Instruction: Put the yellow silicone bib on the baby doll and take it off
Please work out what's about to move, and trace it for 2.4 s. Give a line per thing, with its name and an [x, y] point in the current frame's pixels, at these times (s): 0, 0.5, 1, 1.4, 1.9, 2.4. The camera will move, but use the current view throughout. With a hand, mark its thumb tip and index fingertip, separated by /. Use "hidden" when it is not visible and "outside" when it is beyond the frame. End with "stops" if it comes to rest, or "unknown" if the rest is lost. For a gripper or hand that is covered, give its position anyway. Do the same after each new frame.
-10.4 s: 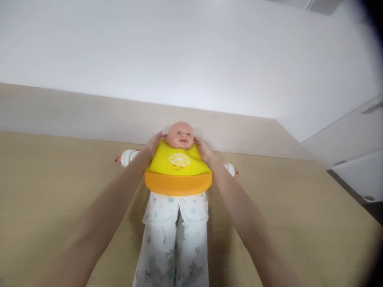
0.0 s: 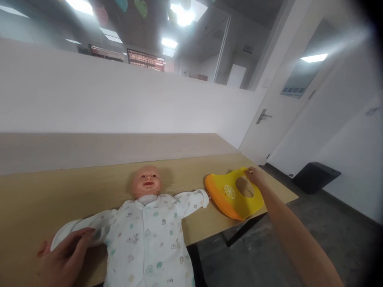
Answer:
right hand: [246, 171]/[246, 171] [205, 193]/[206, 193] [203, 198]/[202, 199] [208, 193]/[207, 194] [204, 198]/[210, 202] [202, 199]/[208, 196]

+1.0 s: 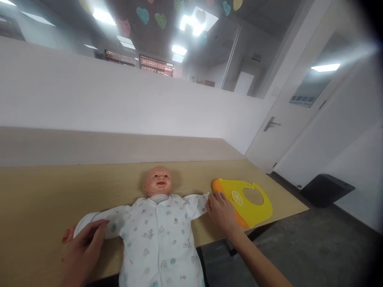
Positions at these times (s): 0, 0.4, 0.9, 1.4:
right hand: [210, 200]/[209, 202] [215, 196]/[215, 198] [212, 200]/[218, 205] [210, 201]/[215, 200]

